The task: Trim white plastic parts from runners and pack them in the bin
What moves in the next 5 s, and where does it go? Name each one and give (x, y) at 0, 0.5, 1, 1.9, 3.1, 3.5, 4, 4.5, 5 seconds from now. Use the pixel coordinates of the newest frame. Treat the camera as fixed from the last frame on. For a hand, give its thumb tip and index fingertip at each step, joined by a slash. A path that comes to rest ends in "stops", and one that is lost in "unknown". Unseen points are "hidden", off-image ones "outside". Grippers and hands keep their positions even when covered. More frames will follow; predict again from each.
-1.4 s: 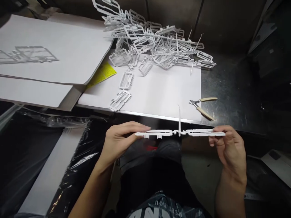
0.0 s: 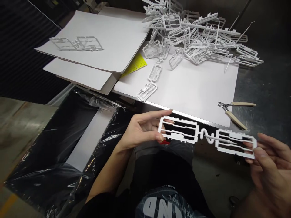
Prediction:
beige-handled cutters: (235, 112) (235, 112) (235, 112) (236, 112) (212, 128) (211, 125) (211, 126) (211, 125) (215, 118)
white plastic frame: (179, 130) (180, 129) (182, 130) (148, 119) hidden (172, 121) (175, 121) (177, 121) (148, 96)
white plastic frame: (236, 144) (229, 140) (227, 128) (221, 95) (241, 96) (237, 94) (237, 95) (238, 94) (181, 89)
white zigzag plastic runner: (207, 136) (203, 134) (207, 130) (192, 105) (205, 109) (205, 105) (206, 106) (206, 106) (179, 106)
left hand: (165, 139)/(169, 111) (165, 128)/(161, 126) (175, 138)/(175, 119) (165, 122)/(157, 105) (173, 127)/(168, 110) (175, 126)/(170, 108) (175, 126)/(171, 109) (176, 125)/(173, 108) (156, 103)/(148, 93)
right hand: (247, 143)/(256, 135) (240, 148)/(255, 145) unknown

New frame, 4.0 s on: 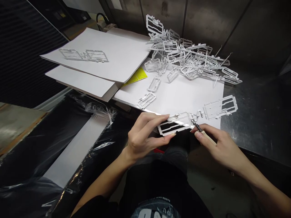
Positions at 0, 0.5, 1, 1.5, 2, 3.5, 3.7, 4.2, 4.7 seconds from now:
beige-handled cutters: (203, 133) (203, 132) (207, 126) (181, 109) (199, 98) (203, 124) (203, 124) (202, 124) (201, 123)
white plastic frame: (175, 124) (176, 124) (151, 105) (151, 101) stops
white plastic frame: (221, 107) (221, 107) (178, 100) (178, 100) (178, 101) (183, 115) (183, 115) (185, 116) (182, 116)
white zigzag plastic runner: (198, 115) (198, 115) (176, 115) (176, 115) hidden (200, 109) (200, 109) (201, 112) (205, 112)
left hand: (172, 132)/(170, 116) (173, 131)/(171, 116) (155, 112)/(149, 102) (151, 106)/(147, 94) (171, 111)/(173, 94) (180, 120)/(188, 104) (180, 120)/(188, 104) (181, 122)/(190, 106) (180, 122)/(186, 106)
right hand: (194, 132)/(192, 136) (195, 131)/(193, 135) (193, 127)/(199, 128) (176, 110)/(180, 110) (180, 102)/(188, 102) (200, 124)/(195, 125) stops

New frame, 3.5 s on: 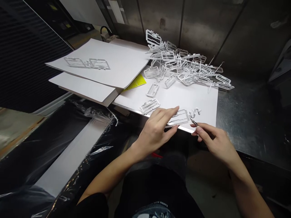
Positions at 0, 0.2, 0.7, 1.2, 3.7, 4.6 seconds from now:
beige-handled cutters: (199, 127) (199, 128) (198, 127) (197, 126) (234, 124) (234, 124)
white zigzag plastic runner: (195, 113) (195, 113) (196, 115) (200, 116) hidden hidden
white plastic frame: hidden hidden hidden hidden (164, 154) (166, 137)
white zigzag plastic runner: hidden hidden hidden hidden (183, 152) (186, 142)
left hand: (176, 123)/(183, 108) (176, 123)/(182, 109) (177, 125)/(185, 110) (176, 125)/(181, 110) (166, 162)/(173, 147) (159, 150)/(159, 128)
right hand: (195, 127)/(191, 128) (195, 127)/(190, 128) (194, 127)/(189, 128) (193, 126)/(191, 127) (218, 161)/(218, 148) unknown

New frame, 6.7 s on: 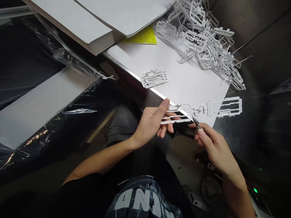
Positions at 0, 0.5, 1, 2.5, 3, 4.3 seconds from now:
beige-handled cutters: (200, 128) (201, 123) (202, 121) (212, 96) (225, 114) (205, 118)
white plastic frame: (176, 114) (181, 113) (184, 112) (169, 78) (162, 77) (162, 77)
white plastic frame: (225, 107) (227, 108) (225, 107) (221, 96) (188, 103) (190, 103)
white zigzag plastic runner: (199, 110) (204, 110) (205, 109) (205, 91) (209, 104) (214, 104)
left hand: (171, 97)/(176, 124) (184, 119)/(177, 97) (183, 121)/(184, 103) (174, 95)/(179, 81) (185, 112)/(193, 78) (182, 107)/(195, 92)
right hand: (197, 129)/(189, 127) (199, 125)/(192, 126) (200, 123)/(193, 125) (198, 97)/(207, 97) (208, 108)/(214, 109) (201, 121)/(198, 116)

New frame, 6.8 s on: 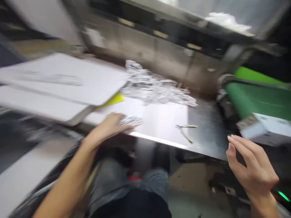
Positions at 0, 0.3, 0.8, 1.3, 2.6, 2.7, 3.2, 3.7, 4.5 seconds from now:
stack of white plastic frames: (130, 121) (120, 124) outside outside hidden hidden hidden outside outside
left hand: (132, 126)/(126, 120) (127, 132)/(123, 121) (7, 179)/outside unknown
right hand: (227, 146)/(227, 136) (142, 139)/(134, 132) outside/(17, 150) outside (4, 182)/(5, 184) (3, 182)/(5, 184) (2, 183)/(4, 185) outside/(2, 184) (41, 144)/(41, 128)

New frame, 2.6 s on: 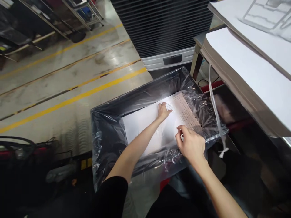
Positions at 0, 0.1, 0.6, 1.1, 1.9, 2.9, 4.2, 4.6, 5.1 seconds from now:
stack of white plastic frames: hidden hidden hidden (150, 137) (142, 137) (142, 137) (147, 138) (145, 138) (143, 138)
left hand: (171, 109)/(167, 104) (172, 110)/(168, 104) (176, 109)/(174, 102) (162, 129)/(158, 121) (166, 131)/(174, 127) (182, 135)/(185, 134) (150, 143)/(149, 136) (161, 129)/(167, 120) (172, 123)/(173, 116)
right hand: (180, 131)/(177, 130) (180, 131)/(178, 130) (180, 131)/(178, 131) (180, 131)/(178, 130) (201, 113)/(207, 98) stops

